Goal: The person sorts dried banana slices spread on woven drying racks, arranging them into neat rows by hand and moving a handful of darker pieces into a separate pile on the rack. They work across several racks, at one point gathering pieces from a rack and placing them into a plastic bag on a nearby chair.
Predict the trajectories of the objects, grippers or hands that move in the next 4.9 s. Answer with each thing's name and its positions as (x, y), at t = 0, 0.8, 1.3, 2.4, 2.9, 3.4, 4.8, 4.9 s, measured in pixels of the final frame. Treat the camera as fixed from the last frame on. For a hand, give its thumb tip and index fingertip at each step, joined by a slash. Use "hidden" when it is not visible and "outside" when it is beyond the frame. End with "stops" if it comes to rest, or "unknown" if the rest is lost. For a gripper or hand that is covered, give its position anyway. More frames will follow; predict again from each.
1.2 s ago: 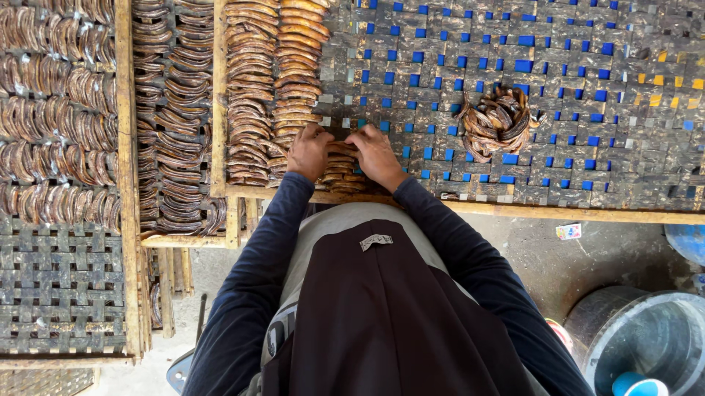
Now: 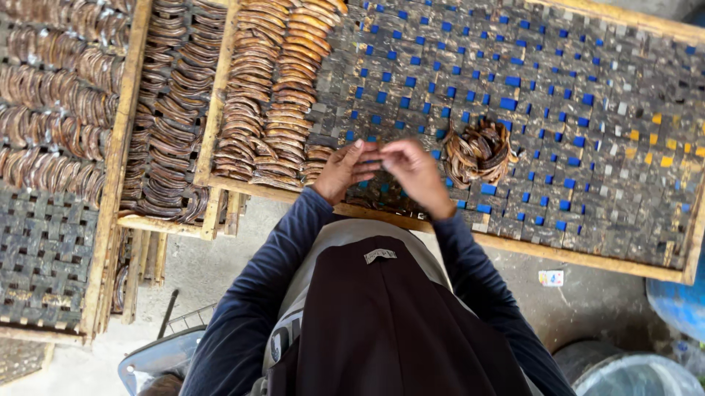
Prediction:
curved brown dried banana slice: (378, 156) (329, 146) (334, 157) hidden hidden hidden hidden hidden
thin dark dried banana slice: hidden hidden hidden (341, 137) (324, 133) (274, 133) (338, 127) (338, 129)
left hand: (361, 145)/(374, 146) (319, 145)/(317, 139) (316, 152)/(317, 147) (345, 138)/(348, 130) (328, 139)/(327, 125) (279, 125)/(280, 120) (324, 139)/(335, 130) (324, 141)/(335, 132)
right hand: (384, 163)/(384, 153) (341, 148)/(340, 143) (382, 156)/(384, 155) (350, 154)/(345, 140) (328, 145)/(333, 128) (342, 138)/(345, 137) (352, 136)/(340, 131) (350, 139)/(341, 130)

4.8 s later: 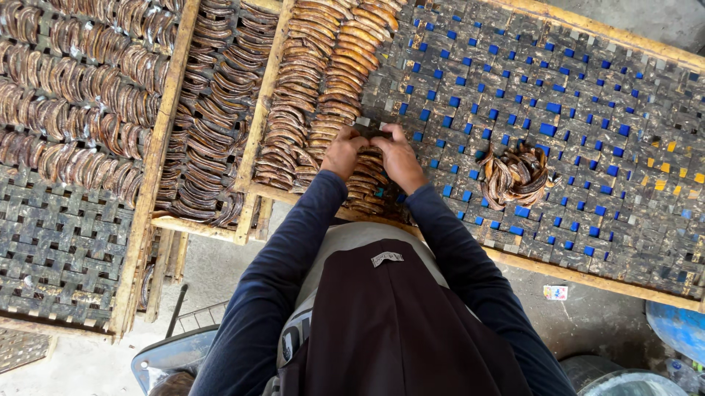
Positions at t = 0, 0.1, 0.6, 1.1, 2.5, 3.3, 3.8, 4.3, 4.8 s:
thin dark dried banana slice: (370, 136) (370, 138) (372, 143) (372, 151) hidden hidden hidden hidden hidden
dark brown dried banana slice: hidden hidden hidden hidden (405, 161) (395, 218) (398, 216) (398, 216) hidden
golden dried banana slice: hidden hidden hidden hidden hidden hidden (532, 174) (473, 152) (372, 138)
left hand: (354, 147)/(366, 139) (354, 149)/(365, 141) (350, 143)/(358, 136) (356, 154)/(356, 148) (393, 161)/(396, 155) (385, 212)/(382, 211) (393, 202)/(389, 198) (389, 165)/(389, 159) (358, 135)/(358, 129)
right hand: (384, 147)/(373, 141) (382, 150)/(374, 140) (386, 148)/(389, 143) (387, 161)/(387, 154) (413, 160)/(419, 144) (406, 222)/(406, 218) (527, 175)/(544, 176) (482, 148)/(489, 141) (388, 141)/(393, 138)

